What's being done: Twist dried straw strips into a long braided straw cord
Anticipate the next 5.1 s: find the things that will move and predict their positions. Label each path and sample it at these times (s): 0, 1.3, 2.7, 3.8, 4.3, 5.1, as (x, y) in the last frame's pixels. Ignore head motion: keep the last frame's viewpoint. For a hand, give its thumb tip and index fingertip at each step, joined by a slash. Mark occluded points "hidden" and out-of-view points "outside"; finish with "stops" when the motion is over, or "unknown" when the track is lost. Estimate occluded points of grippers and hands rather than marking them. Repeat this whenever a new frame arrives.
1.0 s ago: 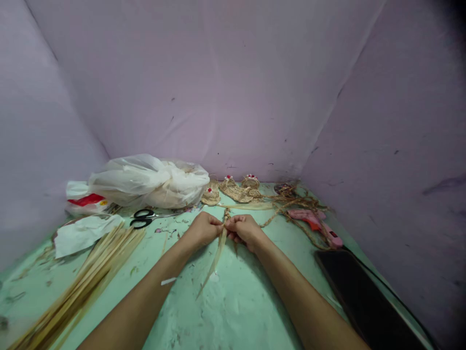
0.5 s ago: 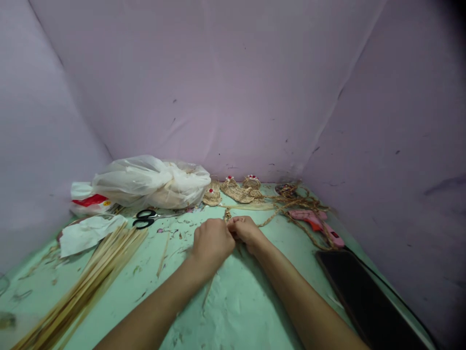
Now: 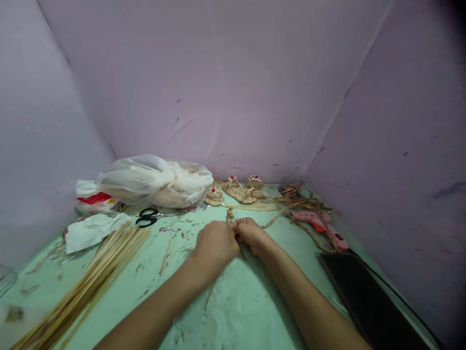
right hand: (231, 232)/(231, 233) (237, 236)/(233, 237) (229, 235)/(230, 236) (232, 235)/(230, 235) (233, 237)/(229, 238) (230, 247)/(227, 251)

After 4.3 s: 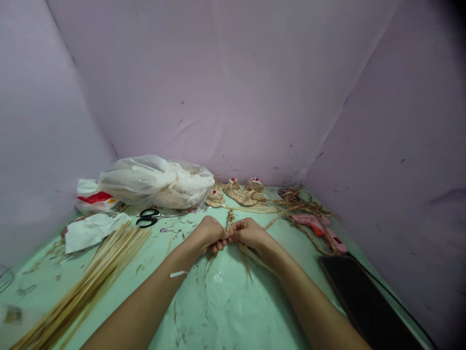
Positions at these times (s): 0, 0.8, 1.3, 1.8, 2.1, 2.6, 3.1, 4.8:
left hand: (227, 238)/(229, 242) (226, 239)/(224, 238) (227, 236)/(225, 237) (230, 249)/(230, 246) (227, 236)/(228, 238) stops
right hand: (234, 239)/(230, 240) (232, 248)/(228, 252) (228, 235)/(228, 237) (232, 240)/(232, 239) (232, 239)/(233, 238) (233, 242)/(231, 241) (235, 245)/(233, 249) (231, 241)/(229, 240)

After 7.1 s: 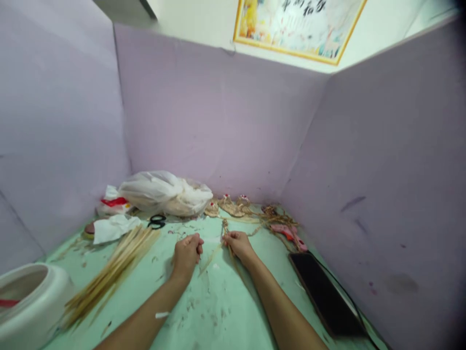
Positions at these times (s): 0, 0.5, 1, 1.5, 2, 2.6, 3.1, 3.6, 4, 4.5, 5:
left hand: (200, 234)/(202, 244) (213, 242)/(208, 255) (210, 230)/(207, 240) (224, 235)/(228, 236) (222, 239)/(222, 241) (223, 237)/(223, 240) (224, 238)/(222, 237) (225, 237)/(220, 236) (225, 237)/(223, 238) (220, 242)/(220, 245) (221, 227)/(220, 233)
right hand: (223, 235)/(225, 242) (224, 233)/(222, 239) (224, 235)/(223, 240) (225, 232)/(225, 237) (225, 238)/(222, 239) (232, 239)/(229, 239) (229, 246)/(227, 251) (238, 236)/(235, 236) (225, 239)/(225, 239) (227, 240)/(226, 241) (229, 239)/(229, 240)

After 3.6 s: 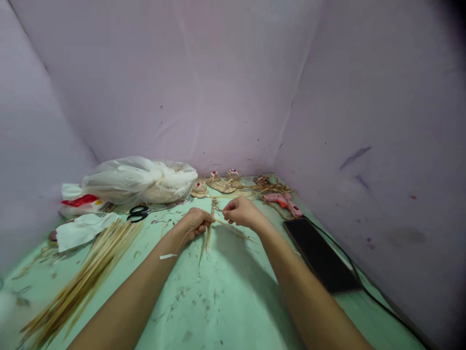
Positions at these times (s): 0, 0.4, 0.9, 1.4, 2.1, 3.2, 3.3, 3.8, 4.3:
left hand: (214, 220)/(208, 220) (213, 220)/(212, 222) (209, 226)/(210, 229) (207, 212)/(208, 217) unknown
right hand: (227, 217)/(224, 218) (214, 222)/(214, 223) (216, 223)/(216, 224) (218, 222)/(218, 223) (219, 223)/(217, 223) (221, 223)/(220, 224) (217, 226)/(217, 227) (226, 214)/(223, 212) (217, 223)/(220, 224)

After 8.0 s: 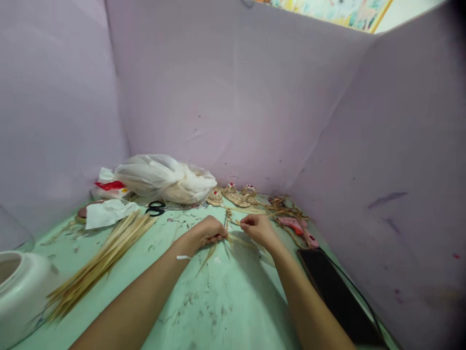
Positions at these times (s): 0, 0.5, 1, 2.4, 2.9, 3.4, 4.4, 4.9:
single dried straw strip: (251, 247) (250, 252) (250, 252) (253, 269) (245, 264) (232, 260) (207, 269) hidden
right hand: (243, 227)/(241, 229) (237, 234)/(235, 236) (234, 234)/(234, 236) (233, 238)/(233, 239) (233, 234)/(231, 233) (231, 235)/(233, 230) (232, 236)/(233, 236) (232, 238)/(235, 237)

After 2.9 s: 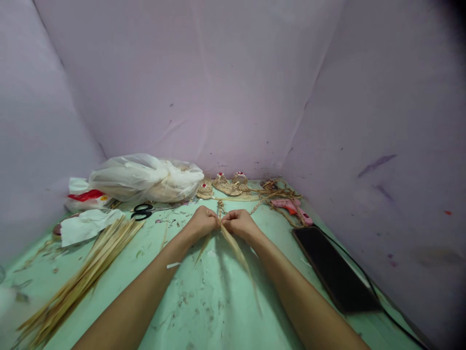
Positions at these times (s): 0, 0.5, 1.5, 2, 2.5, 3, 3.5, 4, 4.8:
single dried straw strip: (240, 254) (225, 253) (200, 266) hidden hidden hidden hidden hidden hidden
right hand: (224, 226)/(223, 226) (221, 227)/(223, 222) (223, 228)/(225, 228) (223, 230)/(226, 229) (227, 230)/(225, 231) (225, 234)/(224, 234) (232, 231)/(230, 233) (224, 236)/(224, 239) (227, 230)/(226, 232)

